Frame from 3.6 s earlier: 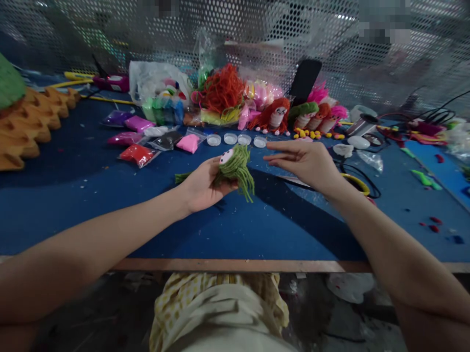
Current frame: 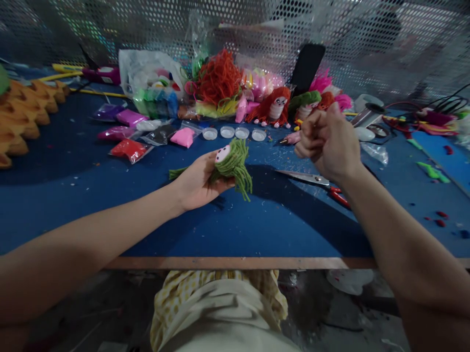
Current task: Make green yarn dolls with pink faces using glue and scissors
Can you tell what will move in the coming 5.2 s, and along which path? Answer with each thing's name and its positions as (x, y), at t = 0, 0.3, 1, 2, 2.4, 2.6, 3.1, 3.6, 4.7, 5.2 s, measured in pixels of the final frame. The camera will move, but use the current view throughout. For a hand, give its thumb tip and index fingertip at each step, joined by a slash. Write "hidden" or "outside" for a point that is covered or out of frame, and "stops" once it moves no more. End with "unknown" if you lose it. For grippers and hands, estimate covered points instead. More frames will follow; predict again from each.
right hand: (330, 93)/(309, 136) (296, 136)/(293, 140) (271, 155)/(260, 153) (274, 153)/(273, 155) (276, 149)/(276, 153) (282, 146)/(282, 149) (279, 151)/(282, 156) (289, 141)/(291, 141) (292, 135)/(290, 137) (283, 139)/(284, 142)

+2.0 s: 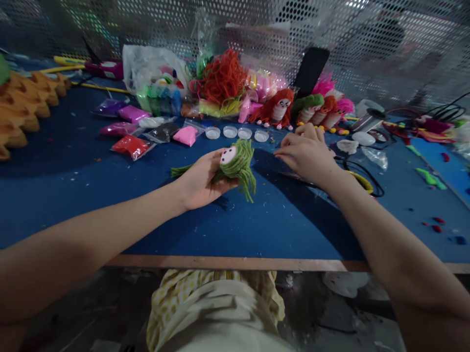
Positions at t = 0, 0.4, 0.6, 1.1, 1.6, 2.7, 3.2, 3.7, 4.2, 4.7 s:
left hand: (234, 151)/(237, 151) (234, 152)/(237, 151) (234, 152)/(237, 151) (236, 156)/(238, 152) (236, 157)/(236, 153) (238, 157)/(238, 155) (238, 160)/(240, 156) stops
right hand: (277, 154)/(275, 157) (279, 150)/(279, 154) (285, 147)/(285, 150) (282, 153)/(285, 158) (292, 142)/(294, 143) (294, 137)/(293, 139) (285, 140)/(286, 144) (285, 140)/(287, 146) (290, 136)/(291, 139) (294, 154)/(292, 153)

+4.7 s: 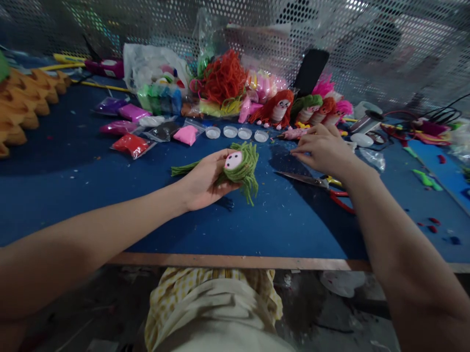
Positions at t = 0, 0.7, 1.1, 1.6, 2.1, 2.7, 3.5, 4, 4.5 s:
right hand: (293, 154)/(291, 154) (285, 156)/(285, 156) (287, 149)/(289, 153) (307, 136)/(304, 139) unknown

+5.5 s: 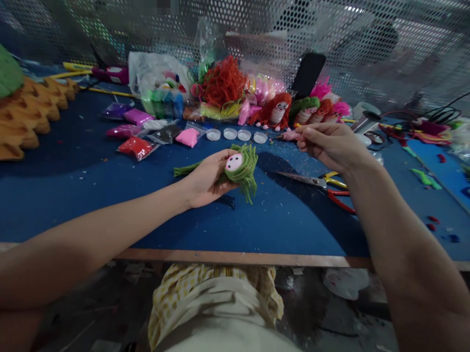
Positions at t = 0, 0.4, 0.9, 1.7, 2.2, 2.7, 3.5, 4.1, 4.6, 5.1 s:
right hand: (297, 130)/(298, 132) (401, 232)/(369, 235) (270, 141)/(270, 139) (276, 136)/(277, 140) (318, 157)/(305, 146) (299, 162)/(303, 162) (266, 151)/(276, 153) (271, 152)/(276, 149) (272, 148)/(275, 149) (270, 155)/(273, 148)

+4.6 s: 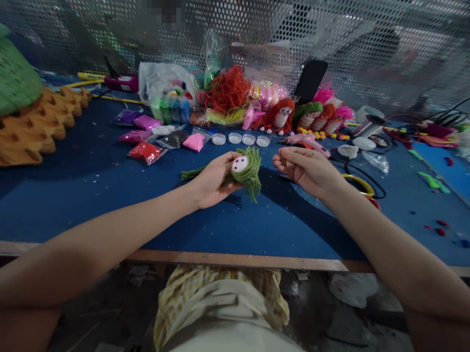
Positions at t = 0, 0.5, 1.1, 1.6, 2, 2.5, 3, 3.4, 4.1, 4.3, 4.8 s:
pink hot glue gun: (305, 141) (305, 141) (305, 141) (305, 141) (305, 141) (305, 141) (305, 141) (305, 141) (305, 141) (309, 138) (324, 117)
left hand: (242, 162)/(241, 161) (242, 162)/(241, 160) (242, 160)/(240, 160) (241, 161)/(240, 160) (241, 161)/(240, 160) (240, 161)/(239, 159) (234, 157)/(236, 154) (236, 159)/(236, 155) (242, 164)/(241, 163) (241, 162)/(241, 161) (234, 163)/(240, 158)
right hand: (277, 152)/(280, 153) (276, 158)/(278, 152) (277, 159)/(272, 150) (277, 158)/(275, 150) (290, 160)/(275, 147) (352, 184)/(319, 195) (279, 183)/(269, 184) (331, 237)/(322, 243) (299, 145)/(305, 148) (307, 144)/(313, 144) (304, 138)/(341, 105)

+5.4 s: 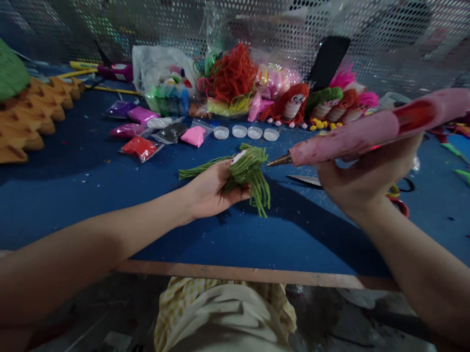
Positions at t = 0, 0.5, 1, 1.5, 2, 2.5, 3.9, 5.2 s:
green yarn doll with pink face: (248, 169) (248, 170) (249, 171) (248, 171) (247, 170) (243, 166) (256, 183) (254, 174)
pink hot glue gun: (371, 132) (353, 135) (352, 134) (352, 134) (350, 133) hidden hidden (304, 143)
left hand: (242, 167)/(250, 164) (244, 166)/(254, 165) (244, 166)/(255, 165) (245, 167)/(254, 164) (242, 168)/(252, 165) (241, 164)/(247, 159) (259, 171)/(264, 170) (253, 165)/(260, 161)
right hand: (311, 152)/(360, 117) (308, 154)/(340, 118) (315, 153)/(343, 116) (320, 154)/(336, 130) (321, 154)/(339, 124) unknown

